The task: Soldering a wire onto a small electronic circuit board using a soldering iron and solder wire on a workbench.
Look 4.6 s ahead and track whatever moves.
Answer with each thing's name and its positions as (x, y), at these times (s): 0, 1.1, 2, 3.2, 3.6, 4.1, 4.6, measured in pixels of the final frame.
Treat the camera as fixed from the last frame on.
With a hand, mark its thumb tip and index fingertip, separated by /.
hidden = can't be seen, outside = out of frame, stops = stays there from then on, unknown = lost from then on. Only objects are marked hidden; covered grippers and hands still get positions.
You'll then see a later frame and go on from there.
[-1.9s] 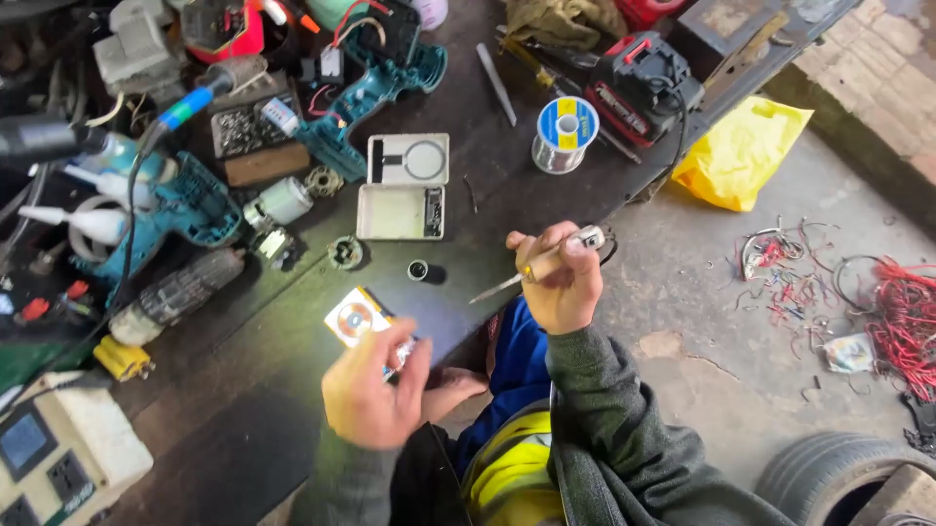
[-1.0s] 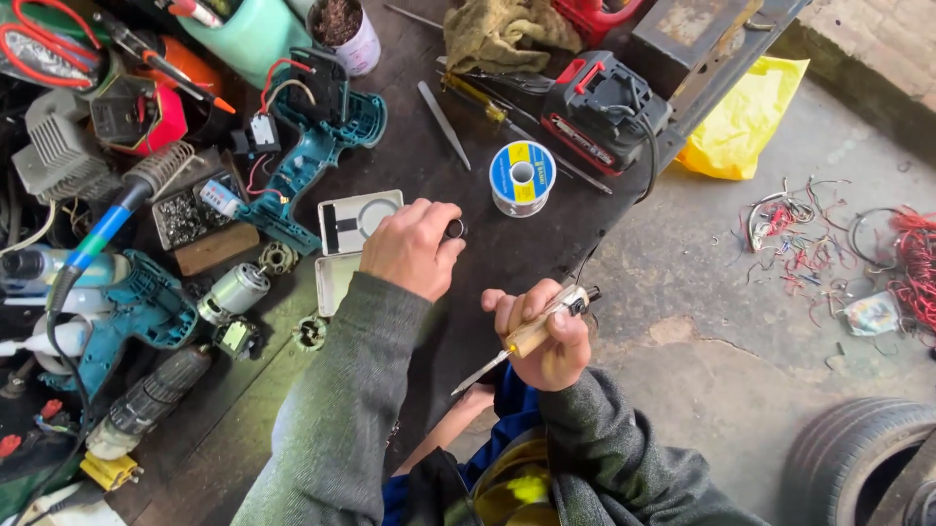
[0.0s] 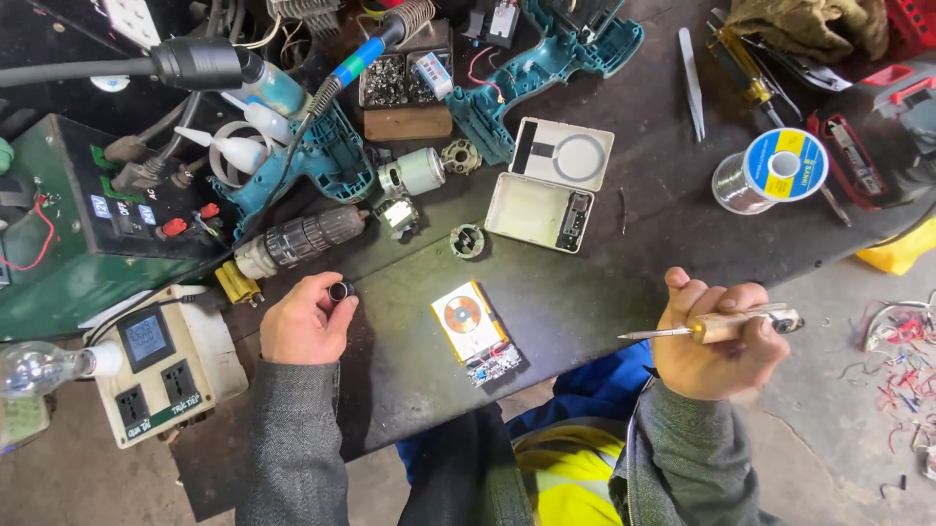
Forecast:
soldering iron with yellowish handle: (717, 327) (740, 313) (693, 337) (918, 427) (918, 446) (634, 476) (604, 478)
metal tweezers: (692, 83) (689, 72) (388, 368) (362, 371) stops
solder wire spool with blue and yellow label: (772, 169) (772, 169) (772, 169) (780, 177) (773, 336) (539, 510) (533, 500)
left hand: (352, 301)/(339, 281) (662, 114)/(692, 111) (381, 376)/(383, 365) (795, 238)/(814, 126) (821, 382)/(812, 286) outside/(541, 456) outside/(524, 451)
right hand: (759, 323)/(722, 314) (784, 318)/(762, 300) (711, 338)/(714, 333) (914, 461)/(935, 445) (862, 457)/(913, 474) (607, 518)/(643, 502) (562, 502)/(601, 498)

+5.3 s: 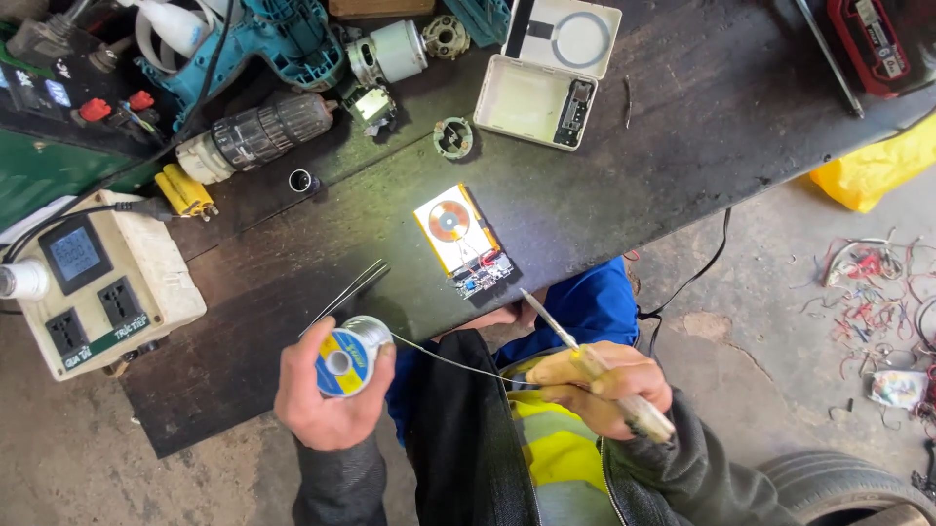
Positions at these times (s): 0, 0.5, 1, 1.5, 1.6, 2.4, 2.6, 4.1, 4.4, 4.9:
soldering iron with yellowish handle: (600, 371) (580, 345) (590, 341) (600, 311) (583, 310) (637, 281) (595, 307) (614, 288) (604, 307) (598, 312)
solder wire spool with blue and yellow label: (350, 357) (291, 328) (270, 337) stops
left hand: (387, 346)/(331, 326) (300, 349)/(310, 320) (289, 360)/(259, 309) (491, 362)/(503, 359) (486, 354)/(507, 358) (496, 338)/(489, 336) (503, 334)/(501, 343) (495, 318)/(495, 322) (503, 304)/(504, 304) (506, 300)/(505, 299)
right hand: (544, 399)/(595, 391) (522, 370)/(573, 361) (537, 366)/(591, 357) (546, 342)/(602, 325) (533, 344)/(584, 322) (635, 308)/(632, 285) (552, 324)/(581, 322) (622, 328)/(606, 304) (606, 318)/(599, 305) (578, 307)/(587, 301)

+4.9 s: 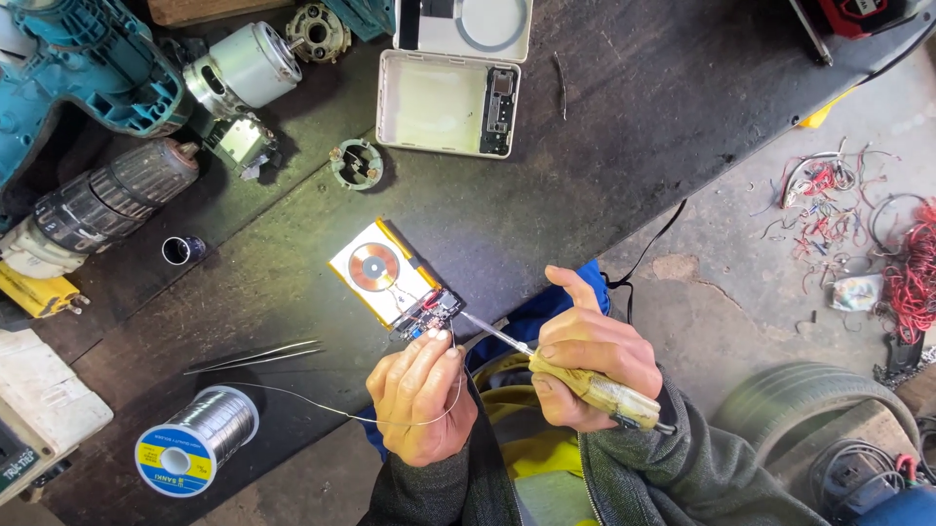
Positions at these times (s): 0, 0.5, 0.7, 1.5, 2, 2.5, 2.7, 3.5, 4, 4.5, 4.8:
soldering iron with yellowish handle: (563, 371) (556, 369) (553, 368) (547, 365) stops
right hand: (540, 367)/(548, 360) (535, 371)/(542, 358) (529, 366)/(538, 357) (521, 361)/(532, 356) (518, 361)/(528, 353) (517, 362)/(530, 355) (518, 360)/(529, 354) stops

